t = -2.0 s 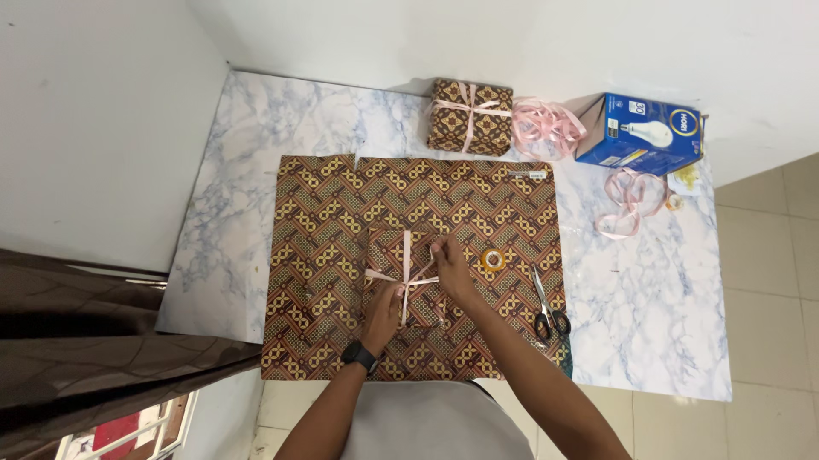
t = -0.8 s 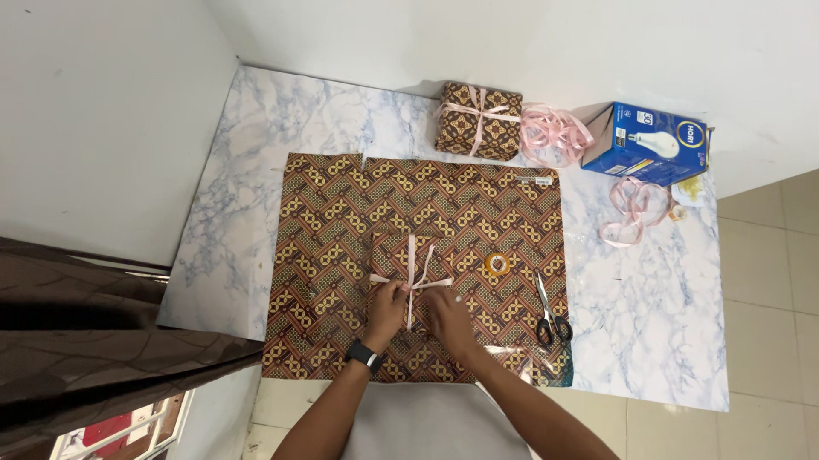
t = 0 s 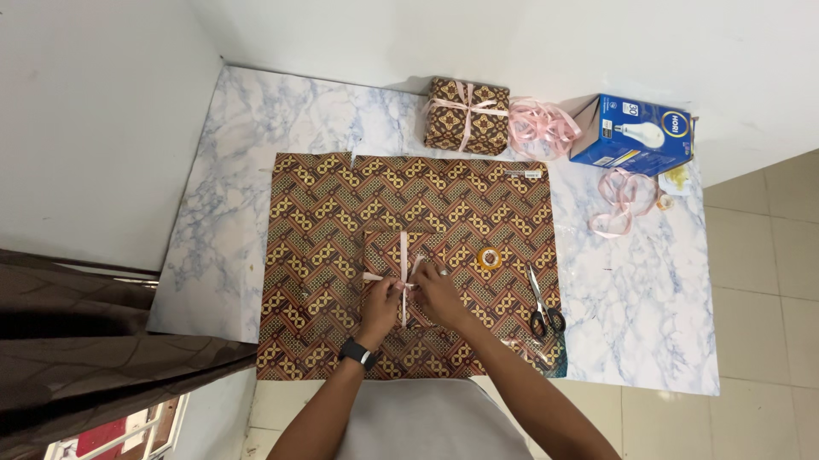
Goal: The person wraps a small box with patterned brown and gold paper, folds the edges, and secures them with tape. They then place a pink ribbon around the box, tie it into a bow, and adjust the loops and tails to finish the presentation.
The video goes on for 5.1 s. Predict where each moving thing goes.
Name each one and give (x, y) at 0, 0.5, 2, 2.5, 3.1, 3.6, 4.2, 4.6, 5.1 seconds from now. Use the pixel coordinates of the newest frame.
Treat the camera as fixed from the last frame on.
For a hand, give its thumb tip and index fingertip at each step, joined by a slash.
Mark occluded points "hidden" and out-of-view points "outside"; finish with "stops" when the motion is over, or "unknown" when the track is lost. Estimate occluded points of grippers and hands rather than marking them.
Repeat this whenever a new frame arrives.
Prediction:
gift box wrapped in brown and gold zigzag paper: (403, 279) (401, 278) (401, 278) (401, 274) (411, 283) (423, 281) (426, 278) (425, 277) (428, 288)
pink ribbon tied in a bow: (404, 281) (402, 280) (404, 281) (403, 276) (417, 289) (428, 286) (431, 283) (429, 281) (433, 290)
left hand: (401, 283)/(404, 287) (400, 281)/(402, 286) (388, 281)/(396, 265) (380, 276)/(390, 264) (394, 294)/(408, 283) (412, 293)/(417, 280) (407, 292)/(417, 280) (404, 291)/(420, 275) (426, 297)/(421, 289)
right hand: (411, 295)/(413, 282) (420, 289)/(412, 277) (421, 286)/(419, 295) (426, 296)/(423, 288) (441, 288)/(453, 282) (452, 276)/(455, 280) (455, 277)/(462, 280) (454, 276)/(453, 279) (449, 276)/(445, 285)

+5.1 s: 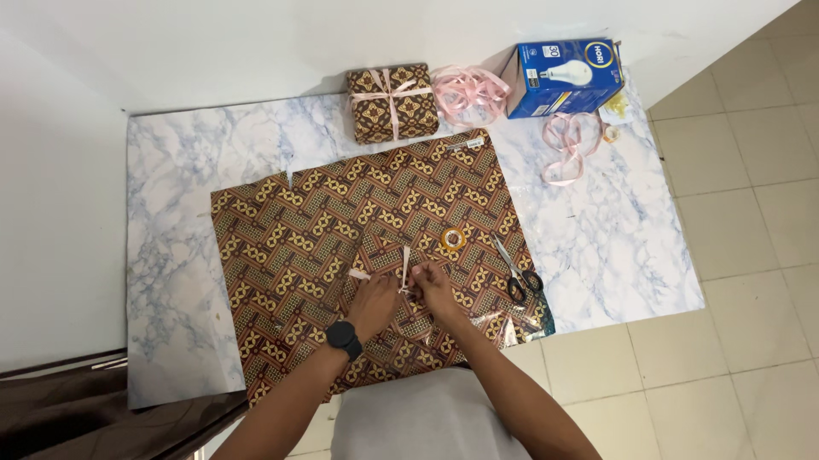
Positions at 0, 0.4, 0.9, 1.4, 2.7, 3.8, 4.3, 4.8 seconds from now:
gift box wrapped in brown and gold zigzag paper: (398, 285) (401, 282) (401, 274) (407, 281) (405, 272) (397, 274) (387, 286) (389, 268)
pink ribbon tied in a bow: (403, 286) (406, 283) (406, 277) (412, 281) (409, 272) (407, 271) (395, 281) (389, 272)
left hand: (399, 294)/(392, 288) (398, 289)/(394, 289) (398, 282)/(395, 279) (408, 287)/(400, 292) (389, 278)/(401, 261) (402, 272)/(402, 270) (394, 298)/(392, 285) (381, 275)/(379, 268)
right hand: (415, 268)/(413, 277) (413, 263)/(415, 273) (414, 271)/(417, 274) (417, 295)/(417, 282) (419, 296)/(416, 285) (424, 279)/(419, 286) (400, 259)/(406, 260) (414, 277)/(414, 282)

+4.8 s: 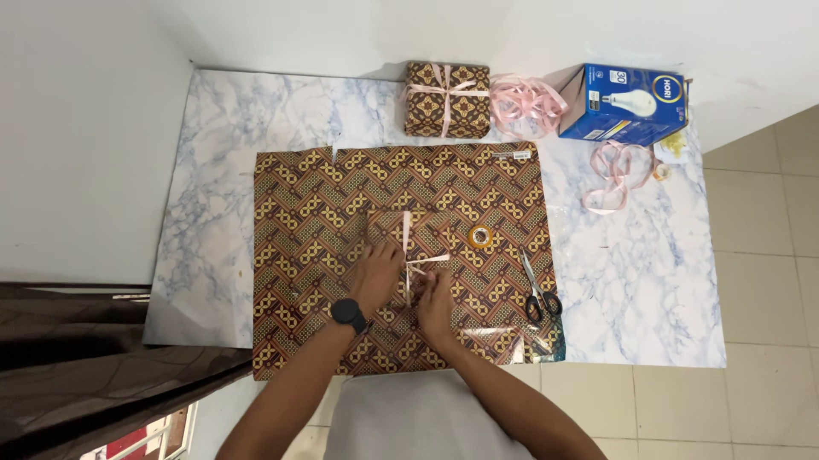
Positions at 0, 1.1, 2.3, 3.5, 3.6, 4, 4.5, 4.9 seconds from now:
gift box wrapped in brown and gold zigzag paper: (408, 259) (393, 274) (393, 271) (399, 272) (401, 271) (405, 274) stops
pink ribbon tied in a bow: (407, 263) (389, 274) (391, 271) (399, 270) (403, 269) stops
left hand: (399, 265)/(399, 258) (376, 286)/(380, 276) (386, 273)/(391, 274) (400, 273)/(398, 270) (402, 276)/(401, 271) (403, 273)/(402, 274) (406, 271)/(411, 278) (404, 272)/(407, 271)
right hand: (431, 273)/(429, 278) (411, 262)/(417, 261) (422, 265)/(424, 263) (423, 275)/(428, 277) (421, 264)/(425, 272) (423, 249)/(414, 246) (443, 257)/(437, 257) (413, 277)/(410, 266)

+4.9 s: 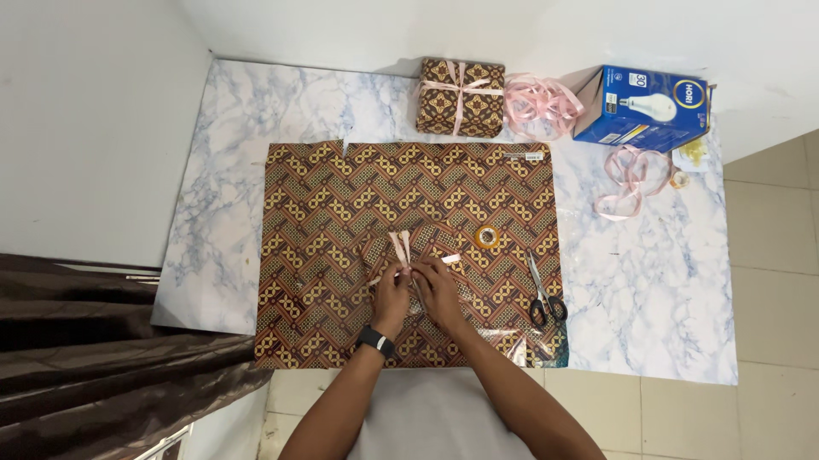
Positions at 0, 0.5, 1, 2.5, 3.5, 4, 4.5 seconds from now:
right hand: (415, 273)/(413, 262) (415, 271)/(416, 266) (412, 274)/(416, 268) (415, 282)/(417, 271) (424, 278)/(431, 274) stops

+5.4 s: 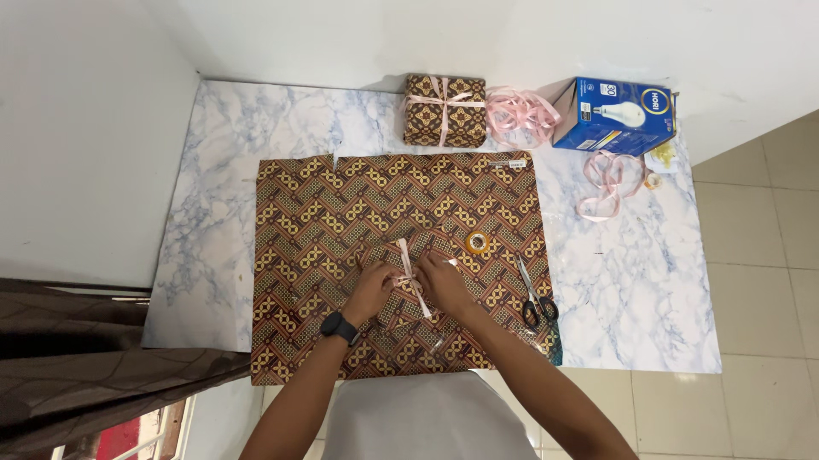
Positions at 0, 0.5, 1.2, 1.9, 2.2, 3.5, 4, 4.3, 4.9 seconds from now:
left hand: (394, 281)/(398, 275) (396, 282)/(399, 277) (372, 255)/(368, 244) (391, 333)/(386, 335) (404, 299)/(388, 284) (363, 265)/(351, 255) (366, 262)/(361, 245) (362, 266)/(365, 280) (359, 301)/(357, 276)
right hand: (415, 274)/(420, 270) (404, 270)/(409, 267) (458, 280)/(462, 280) (456, 269)/(462, 260) (427, 302)/(436, 291) (457, 286)/(467, 283) (449, 282)/(456, 277) (450, 283)/(455, 279) (452, 305)/(460, 295)

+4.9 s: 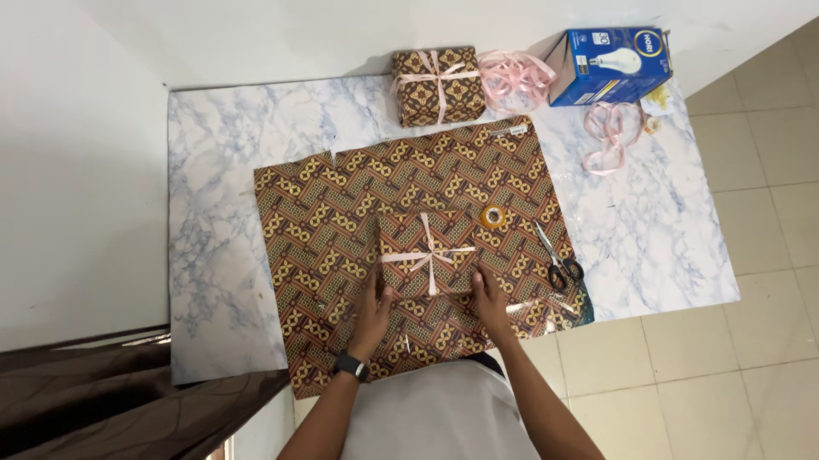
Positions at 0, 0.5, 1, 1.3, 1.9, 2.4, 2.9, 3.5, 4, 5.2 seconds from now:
gift box wrapped in brown and gold zigzag paper: (427, 254) (424, 245) (422, 230) (425, 225) (429, 227) (435, 224) (434, 223) (437, 226) (437, 234) (406, 192)
pink ribbon tied in a bow: (430, 254) (427, 245) (425, 230) (427, 225) (430, 227) (437, 223) (435, 223) (438, 227) (439, 235) (406, 192)
left hand: (388, 290)/(377, 265) (389, 272)/(373, 260) (392, 260)/(371, 256) (396, 256)/(381, 257) (396, 256)/(380, 255) (388, 230)/(368, 224) (400, 199)/(375, 192) (397, 202)/(377, 195) (399, 208)/(383, 199) (356, 165)/(331, 154)
right hand: (477, 276)/(480, 264) (463, 263)/(473, 252) (464, 256)/(474, 246) (474, 252)/(478, 237) (478, 257)/(480, 232) (483, 234)/(483, 217) (467, 188)/(476, 178) (463, 180)/(476, 167) (471, 196)/(475, 189) (438, 160)/(449, 141)

